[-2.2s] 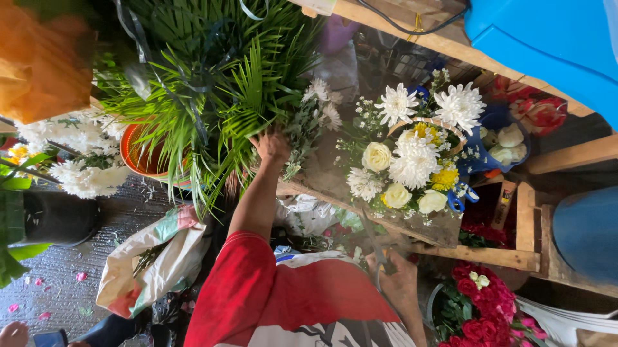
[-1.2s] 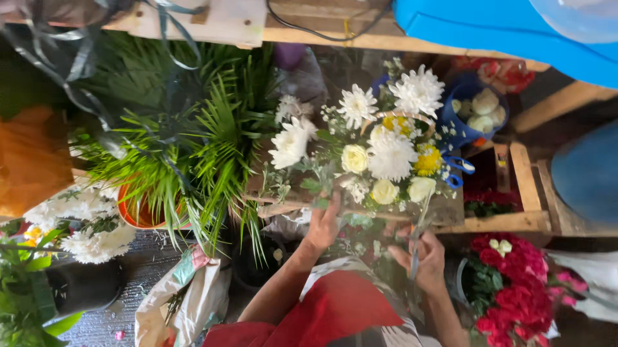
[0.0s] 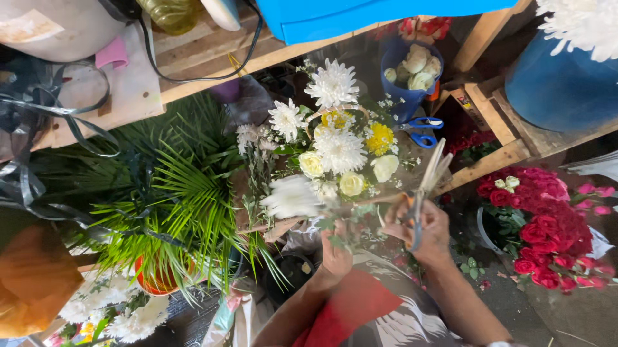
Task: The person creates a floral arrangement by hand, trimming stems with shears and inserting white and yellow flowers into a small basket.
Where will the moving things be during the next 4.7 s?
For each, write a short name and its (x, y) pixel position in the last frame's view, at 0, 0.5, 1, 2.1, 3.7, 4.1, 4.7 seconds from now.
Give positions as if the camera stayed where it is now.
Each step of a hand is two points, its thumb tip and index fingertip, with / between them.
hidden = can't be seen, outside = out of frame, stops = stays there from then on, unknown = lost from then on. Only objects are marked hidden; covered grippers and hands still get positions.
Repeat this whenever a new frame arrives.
metal shears with orange-lined handles: (421, 193) (419, 230) (441, 212) hidden (413, 178) stops
white chrysanthemum stem: (292, 198) (271, 262) (370, 300) (420, 162) outside (489, 225) (294, 191)
left hand: (352, 239)/(348, 222) (358, 204)/(351, 196) (420, 237)/(428, 227) (381, 224)/(383, 224) (406, 251)/(394, 254) (406, 253)/(407, 226) (353, 227)/(356, 245)
right hand: (380, 225)/(391, 217) (402, 232)/(401, 228) (443, 208)/(411, 210) (411, 187)/(426, 177) (564, 188)/(543, 192) (424, 227)/(419, 207) (415, 180)/(422, 169)

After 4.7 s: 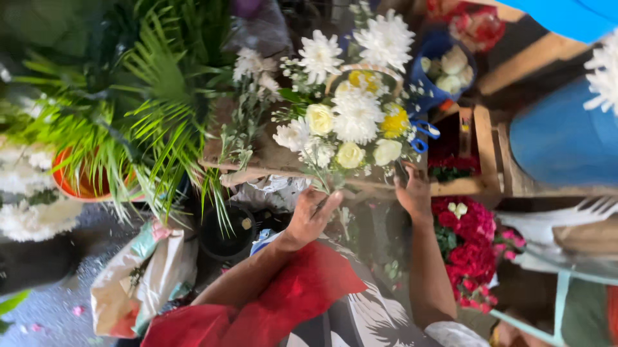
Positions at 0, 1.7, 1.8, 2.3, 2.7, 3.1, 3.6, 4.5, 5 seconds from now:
metal shears with orange-lined handles: (401, 172) (401, 219) (399, 219) hidden hidden hidden hidden hidden hidden
white chrysanthemum stem: (293, 135) (333, 194) (320, 165) (346, 128) (426, 172) (491, 151) (497, 56) (414, 74) (417, 79)
left hand: (344, 192)/(338, 210) (339, 186)/(374, 205) (382, 188)/(379, 204) (370, 177)/(368, 188) (382, 212)/(389, 199) (386, 213)/(382, 207) (380, 217)/(381, 196) (370, 210)/(374, 201) (376, 213)/(379, 210)
right hand: (396, 175)/(405, 167) (408, 215)/(389, 244) (390, 217)/(378, 237) (362, 228)/(365, 220) (395, 196)/(392, 202) (432, 169)/(434, 175) (459, 71)/(465, 63) (401, 104)/(405, 106) (394, 102)/(399, 107)

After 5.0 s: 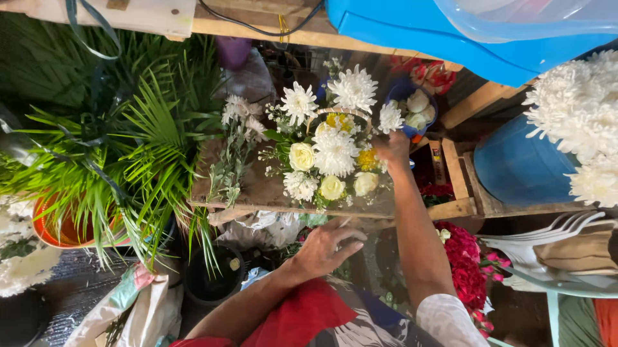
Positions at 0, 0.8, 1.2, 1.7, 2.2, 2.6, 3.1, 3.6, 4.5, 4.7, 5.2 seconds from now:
metal shears with orange-lined handles: hidden hidden (339, 246) (346, 241) (340, 234) (330, 241) (310, 249) (313, 247) (323, 244) (324, 246) (323, 250)
white chrysanthemum stem: hidden (232, 114) (232, 114) (232, 114) (226, 98) (176, 133) (227, 217) (207, 120) (240, 77) (219, 103) (168, 137)
white chrysanthemum stem: hidden hidden hidden (252, 108) (252, 108) (252, 108) (252, 108) (252, 108) (253, 100) (227, 137) (249, 150)
left hand: (362, 242)/(365, 240) (349, 220)/(350, 213) (327, 213)/(325, 178) (241, 163)/(244, 162) (229, 157)/(228, 164) (221, 160)/(224, 169) (233, 189)/(235, 195) (215, 163)/(209, 173) (219, 152)/(218, 143) (239, 177)/(226, 171) (247, 187)/(241, 187)
right hand: (372, 138)/(377, 142) (323, 266)/(326, 245) (339, 258)/(337, 248) (332, 255)/(335, 252) (330, 250)/(332, 248) (324, 258)/(325, 253) (308, 262)/(306, 255) (306, 265)/(311, 257) (320, 255)/(318, 251) (318, 261)/(322, 260) (313, 268)/(315, 259)

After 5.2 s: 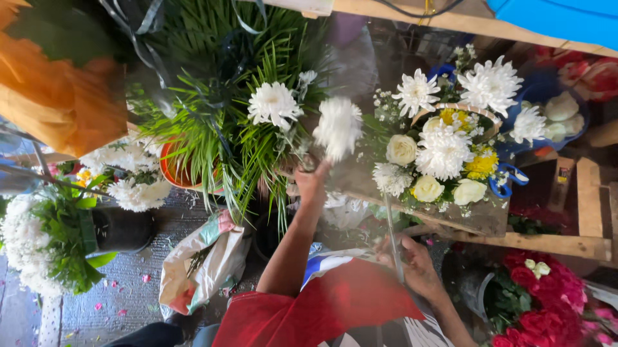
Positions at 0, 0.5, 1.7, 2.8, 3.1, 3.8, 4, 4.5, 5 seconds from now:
metal shears with orange-lined handles: (394, 243) (338, 203) hidden hidden (391, 246) (448, 284) (456, 270) (472, 205) (479, 211)
white chrysanthemum stem: (273, 104) (243, 32) (238, 73) (225, 109) (331, 121) (396, 176) (421, 183) (426, 190) (440, 207)
white chrysanthemum stem: (338, 127) (303, 52) (303, 90) stops
left hand: (329, 163)/(323, 163) (289, 115)/(283, 128) (251, 132)/(261, 133) (317, 171)/(318, 168) (387, 200)/(380, 196) (414, 213)/(415, 218) (420, 212)/(425, 200) (421, 211)/(412, 220) (422, 221)/(421, 230)
right hand: (380, 258)/(383, 250) (331, 214)/(341, 214) (302, 173)/(313, 182) (324, 249)/(339, 223) (374, 256)/(372, 244) (438, 299)/(438, 302) (451, 290)/(455, 288) (451, 218)/(466, 216) (435, 226)/(430, 226)

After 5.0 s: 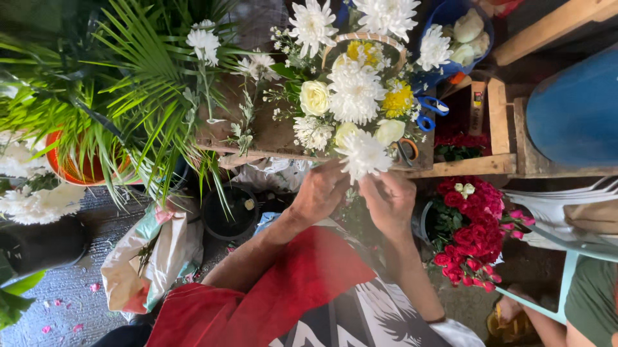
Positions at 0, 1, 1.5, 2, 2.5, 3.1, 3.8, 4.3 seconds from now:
metal shears with orange-lined handles: (403, 151) (403, 151) (405, 145) (402, 182) (417, 203) (405, 198) (381, 205) (389, 204)
white chrysanthemum stem: (364, 155) (367, 176) (355, 163) (334, 185) (327, 210) (358, 238) (171, 70) (270, 64)
left hand: (352, 172)/(353, 181) (359, 188)/(347, 200) (358, 194)/(349, 198) (357, 190)/(354, 175) (379, 187)/(385, 187) (390, 205)/(392, 203) (227, 70)/(212, 65) (285, 93)/(284, 89)
right hand: (365, 175)/(360, 176) (363, 191)/(371, 200) (403, 149)/(409, 145) (401, 172)/(399, 182) (411, 216)/(389, 207) (410, 200)/(387, 194) (387, 201)/(379, 214) (387, 204)/(374, 221)

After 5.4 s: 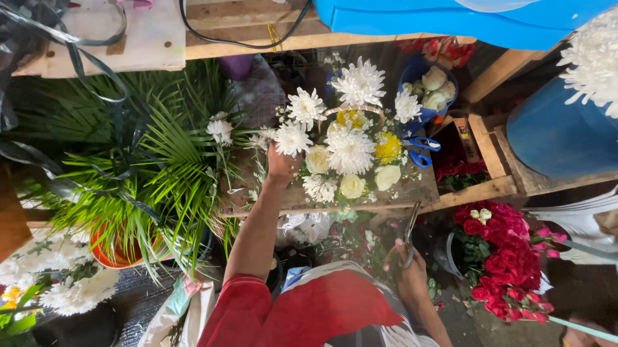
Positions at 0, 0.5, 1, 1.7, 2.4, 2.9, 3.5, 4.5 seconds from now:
metal shears with orange-lined handles: (407, 241) (398, 240) (396, 239) (383, 232) (397, 237) (406, 223) (394, 197) hidden
white chrysanthemum stem: (220, 130) (220, 130) (220, 130) (220, 130) (217, 129) (274, 188) (259, 157) (260, 138)
left hand: (288, 139)/(294, 139) (299, 147)/(300, 145) (301, 152)/(304, 143) (298, 154)/(297, 153) (237, 181)/(237, 178) (275, 209)/(279, 209) (296, 214)/(302, 220) (259, 196)/(255, 192)
right hand: (396, 241)/(391, 261) (389, 240)/(384, 260) (390, 238)/(385, 256) (377, 234)/(376, 244) (389, 234)/(386, 248) (400, 209)/(403, 219) (383, 196)/(398, 195) (387, 200)/(401, 195)

